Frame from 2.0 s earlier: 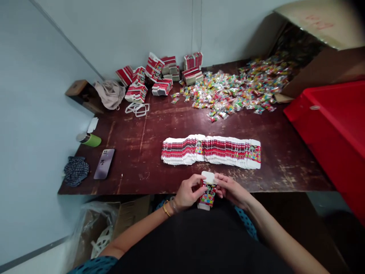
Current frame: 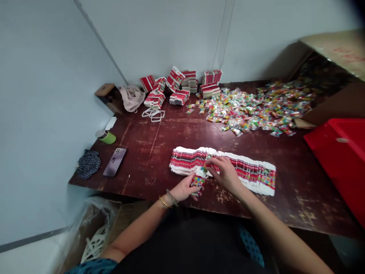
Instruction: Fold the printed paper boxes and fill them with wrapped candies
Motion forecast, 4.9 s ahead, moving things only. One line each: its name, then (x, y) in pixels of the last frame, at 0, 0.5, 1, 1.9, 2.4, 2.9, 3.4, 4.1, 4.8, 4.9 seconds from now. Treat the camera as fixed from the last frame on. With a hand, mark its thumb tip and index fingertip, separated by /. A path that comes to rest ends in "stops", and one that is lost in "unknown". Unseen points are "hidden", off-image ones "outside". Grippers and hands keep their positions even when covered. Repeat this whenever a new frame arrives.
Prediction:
colorful printed paper box: (198, 181) (199, 187) (204, 189) hidden hidden hidden hidden hidden hidden hidden
colorful printed paper box: (268, 178) (268, 178) (268, 178) (267, 175) (262, 173) (216, 198) (215, 202) (207, 215) (199, 214) (202, 216)
left hand: (204, 189)/(203, 174) (201, 181)/(206, 180) (206, 182)/(214, 185) (229, 202)/(230, 196) (231, 195)/(234, 190) (225, 200)/(223, 197) (225, 202)/(217, 200) (208, 202)/(204, 203) (198, 204)/(201, 193) (200, 207)/(204, 196)
right hand: (205, 171)/(203, 169) (212, 177)/(206, 177) (210, 183)/(204, 186) (266, 188)/(262, 176) (257, 187)/(252, 176) (220, 195)/(219, 191) (221, 196)/(223, 202) (208, 203)/(207, 207) (200, 205)/(196, 200) (202, 207)/(198, 203)

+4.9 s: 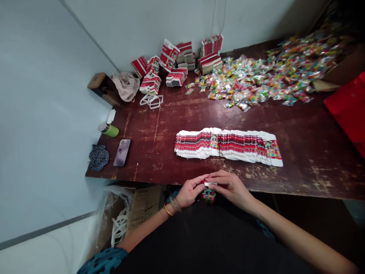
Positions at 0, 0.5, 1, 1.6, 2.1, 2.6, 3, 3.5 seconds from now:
colorful printed paper box: (209, 193) (210, 191) (209, 189) (198, 169) (219, 166) (207, 165) (216, 164) (214, 173)
small clear candy packet: hidden hidden hidden (290, 96) (220, 157) hidden hidden hidden
left hand: (207, 185)/(211, 175) (212, 188)/(214, 177) (210, 188)/(211, 172) (198, 174)/(201, 168) (223, 168)/(222, 155) (207, 156)/(214, 158) (215, 165)/(218, 165) (219, 171)/(224, 164)
right hand: (209, 184)/(205, 181) (212, 180)/(208, 181) (212, 191)/(201, 183) (288, 101)/(285, 98) (228, 154)/(225, 152) (219, 155)/(214, 154) (216, 166)/(210, 163) (220, 168)/(212, 161)

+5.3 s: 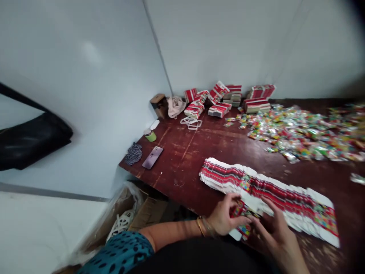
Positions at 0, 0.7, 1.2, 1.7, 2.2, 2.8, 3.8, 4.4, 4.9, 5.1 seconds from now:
colorful printed paper box: (244, 219) (246, 240) (244, 239) (246, 239) (245, 237) (220, 203) (236, 204) (245, 200) (247, 209) (249, 210)
small clear candy packet: (358, 179) (358, 179) (358, 179) (358, 179) (358, 179) outside hidden hidden hidden hidden
left hand: (253, 224)/(245, 202) (247, 229)/(244, 207) (247, 232)/(256, 232) (251, 237)/(256, 236) (252, 233)/(255, 223) (229, 212)/(227, 205) (238, 190)/(246, 209) (249, 199)/(256, 204) (255, 214)/(264, 210) (260, 220)/(264, 214)

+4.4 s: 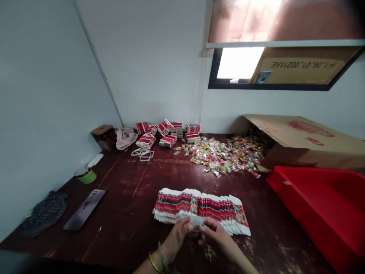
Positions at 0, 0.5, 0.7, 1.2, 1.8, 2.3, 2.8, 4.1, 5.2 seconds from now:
colorful printed paper box: (196, 227) (198, 237) (200, 237) outside hidden hidden hidden hidden hidden
bundle of flat red boxes: (193, 139) (193, 139) (193, 139) (193, 139) (193, 139) (193, 139) (193, 139) (190, 143) (157, 154)
pile of wrapped candies: (225, 155) (225, 155) (225, 155) (225, 155) (225, 155) (225, 155) (220, 156) (209, 155) (211, 162)
left hand: (196, 225)/(202, 228) (202, 239)/(209, 230) (206, 244)/(210, 235) outside/(241, 268) (181, 170)/(180, 167) (180, 165)/(180, 157) (182, 164)/(181, 158) (182, 163)/(177, 155) (180, 161)/(177, 154)
right hand: (201, 228)/(197, 225) (203, 230)/(197, 225) (206, 233)/(201, 228) outside/(248, 265) (235, 186)/(231, 184) (201, 136)/(199, 136) (205, 154)/(204, 152) (191, 146)/(189, 138) (223, 148)/(225, 147)

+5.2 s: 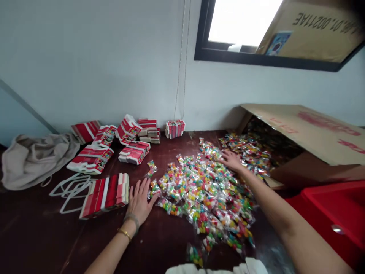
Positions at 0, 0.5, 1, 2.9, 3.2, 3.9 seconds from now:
pile of wrapped candies: (208, 190) (215, 188) hidden (211, 183) (219, 183) (219, 183)
right hand: (220, 158)/(221, 155) (230, 140)/(237, 140) unknown

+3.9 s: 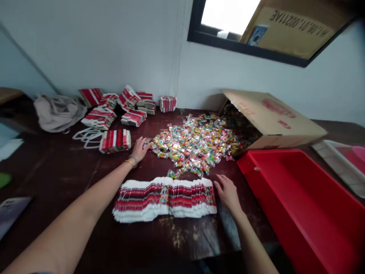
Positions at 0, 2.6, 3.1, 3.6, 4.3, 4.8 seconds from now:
colorful printed paper box: (210, 196) hidden hidden outside outside outside

